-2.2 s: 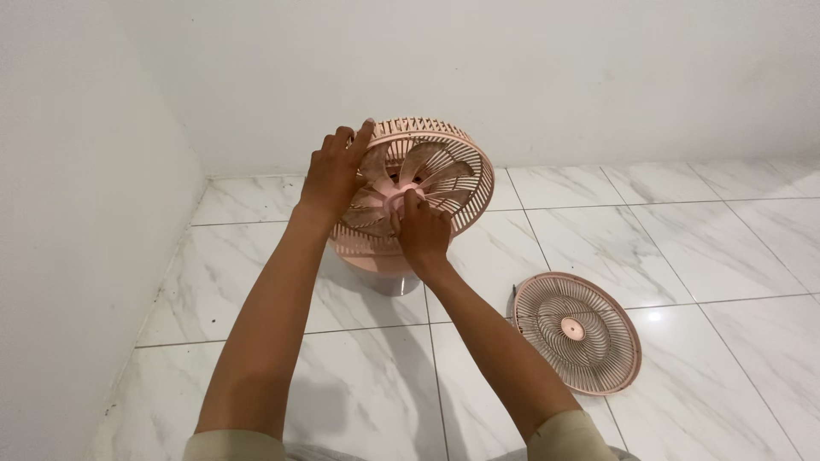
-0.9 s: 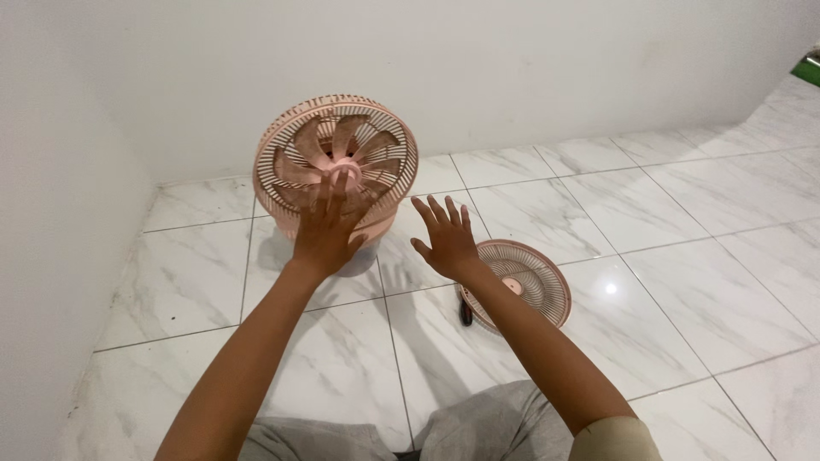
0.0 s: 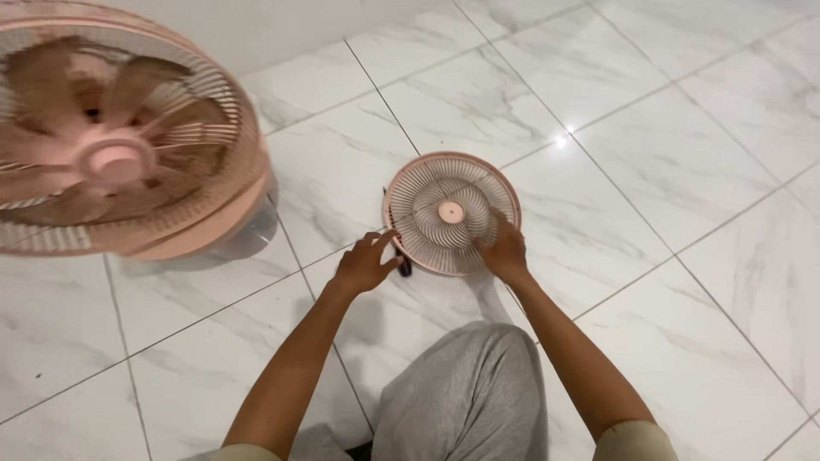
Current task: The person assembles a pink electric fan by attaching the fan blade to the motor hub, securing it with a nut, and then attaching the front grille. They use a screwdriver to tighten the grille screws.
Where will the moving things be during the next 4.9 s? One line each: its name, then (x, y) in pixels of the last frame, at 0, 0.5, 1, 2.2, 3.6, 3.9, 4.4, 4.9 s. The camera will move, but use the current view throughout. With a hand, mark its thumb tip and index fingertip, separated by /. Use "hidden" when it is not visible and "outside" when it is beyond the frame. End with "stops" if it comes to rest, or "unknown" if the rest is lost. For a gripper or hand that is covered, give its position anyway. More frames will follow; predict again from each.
round pink front fan grille: (451, 213) (453, 216) (455, 212) (391, 225) (279, 304) (259, 302) (216, 276) (178, 242)
left hand: (398, 263)/(391, 231) (397, 240)/(383, 229) (396, 234)/(386, 221) (278, 216)/(291, 225) (205, 310)/(199, 306) (176, 327)/(166, 304) (121, 330)/(121, 315) (41, 318)/(9, 309)
right hand: (474, 240)/(494, 207) (512, 249)/(527, 236) (515, 245)/(525, 232) (490, 222)/(499, 208) (351, 241)/(369, 233) (344, 235)/(362, 234) (334, 218)/(341, 207) (315, 194)/(328, 184)

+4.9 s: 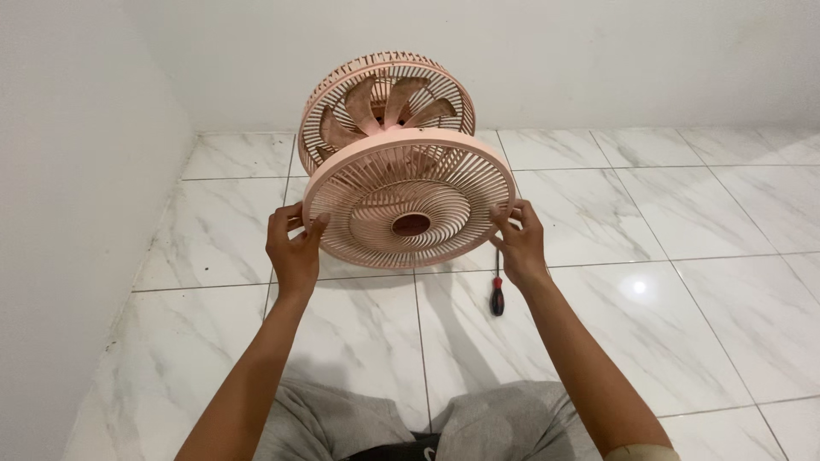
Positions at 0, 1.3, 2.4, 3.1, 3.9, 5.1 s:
round pink front fan grille: (410, 202) (391, 148) (390, 146) (390, 142) stops
left hand: (326, 215)/(309, 205) (304, 160)/(296, 153) (301, 152)/(295, 156) (302, 148)/(298, 156) (353, 79)/(332, 50) (352, 81)/(344, 61)
right hand: (494, 206)/(498, 205) (464, 147)/(478, 148) (462, 144)/(470, 144) (461, 141)/(474, 143) (460, 142)/(471, 145) (430, 82)/(450, 72)

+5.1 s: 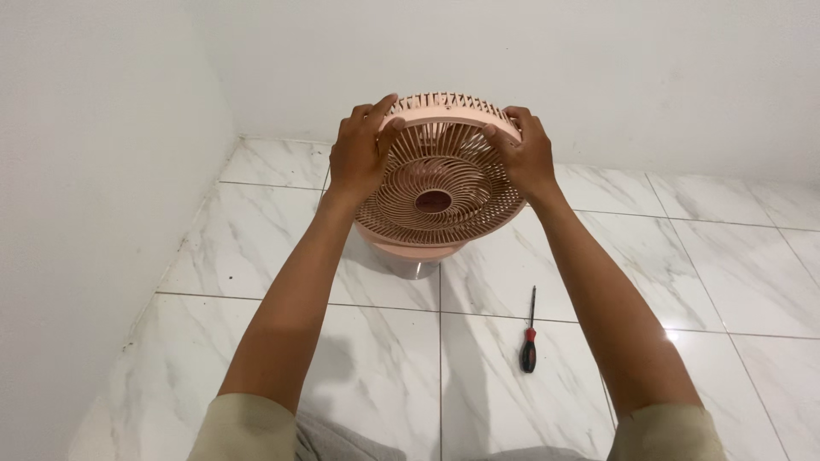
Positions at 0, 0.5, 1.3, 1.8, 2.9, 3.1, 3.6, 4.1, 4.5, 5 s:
left hand: (403, 120)/(396, 97) (309, 176)/(344, 171) (343, 230)/(355, 207) (352, 231)/(364, 211) (382, 248)/(375, 241) (383, 249)/(375, 244) (388, 249)/(383, 246) (388, 252)/(382, 248) (388, 251)/(386, 249) (332, 195)/(314, 176)
right hand: (485, 124)/(506, 113) (560, 174)/(520, 164) (512, 205)/(494, 191) (508, 213)/(490, 198) (459, 245)/(459, 233) (460, 245)/(457, 238) (455, 246)/(454, 238) (457, 244)/(455, 234) (453, 247)/(459, 244) (537, 189)/(529, 182)

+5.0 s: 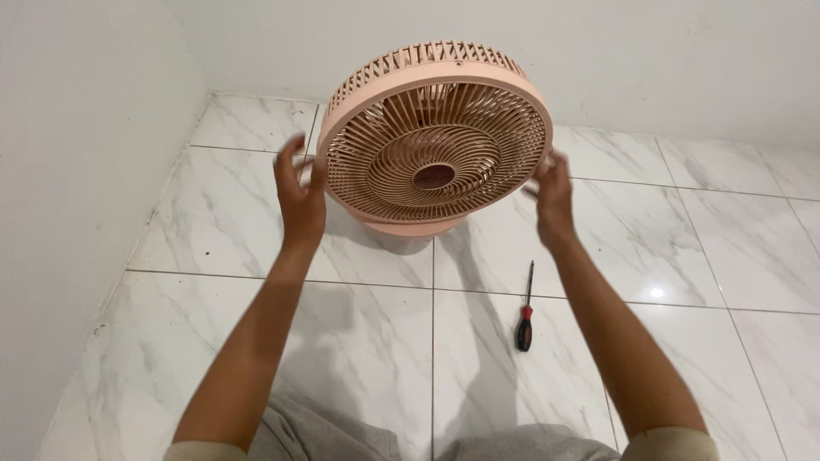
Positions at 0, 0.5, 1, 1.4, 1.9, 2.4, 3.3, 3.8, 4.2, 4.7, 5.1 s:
round pink front fan grille: (434, 146) (438, 148) (428, 148) (432, 199) stops
red and black screwdriver: (527, 311) (527, 311) (527, 311) (527, 311) (527, 311) (527, 311) (510, 338) (513, 342) (519, 341) (539, 327) (554, 305)
left hand: (322, 159)/(300, 135) (398, 85)/(364, 60) (384, 73)/(362, 47) (385, 87)/(357, 42) (440, 204)/(435, 149) (499, 310)/(507, 274) (501, 326)/(500, 329) (505, 329)/(506, 335) (517, 333)/(521, 340) (533, 329)/(535, 323) (543, 318)/(573, 291)
right hand: (553, 157)/(542, 148) (520, 77)/(523, 65) (513, 84)/(524, 75) (518, 119)/(548, 71) (526, 193)/(558, 142) (548, 293)/(567, 269) (511, 359)/(525, 343) (510, 365)/(517, 349) (510, 367)/(517, 350) (525, 359)/(536, 334) (536, 345)/(550, 311)

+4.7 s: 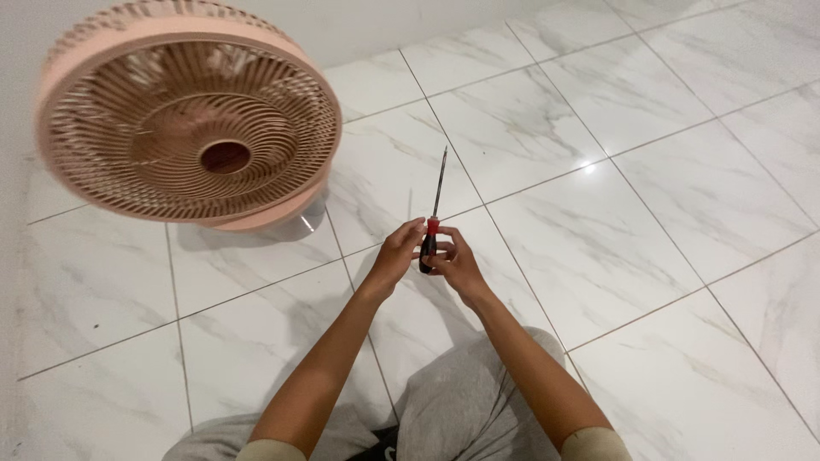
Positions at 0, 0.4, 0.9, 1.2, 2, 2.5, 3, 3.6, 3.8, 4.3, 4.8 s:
red and black screwdriver: (433, 223) (398, 192) (319, 128) outside outside outside outside outside outside outside outside
left hand: (419, 226)/(427, 220) (381, 207)/(395, 167) (261, 97)/(264, 69) outside outside outside outside outside outside outside outside
right hand: (427, 258)/(433, 231) (401, 238)/(405, 199) (367, 178)/(356, 130) outside outside outside outside outside outside outside outside

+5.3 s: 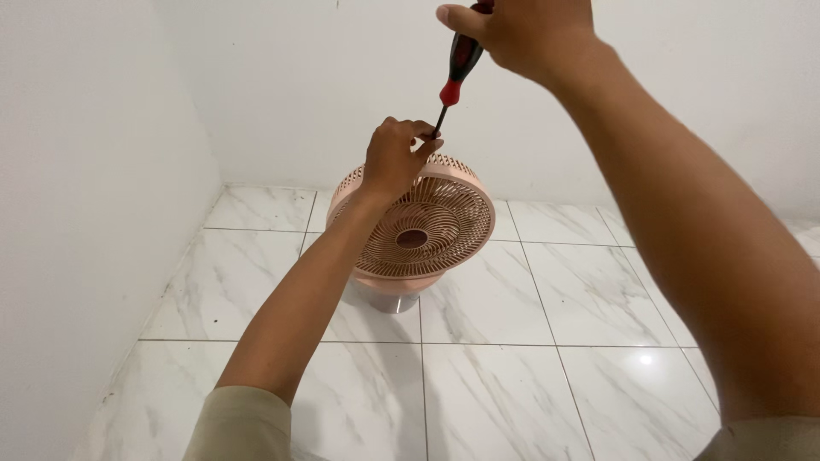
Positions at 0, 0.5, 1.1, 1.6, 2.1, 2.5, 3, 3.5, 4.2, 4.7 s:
red and black screwdriver: (450, 93) (448, 89) (451, 94) (450, 97) (446, 95) (447, 102) (443, 101) (445, 103) stops
right hand: (445, 19)/(484, 31) (476, 28)/(488, 29) (449, 20)/(483, 33) (451, 26)/(483, 30) (471, 40)/(483, 29) (450, 39)/(486, 38) (462, 43)/(470, 23) (447, 46)/(488, 52) (461, 58)/(487, 49) (448, 63)/(468, 34)

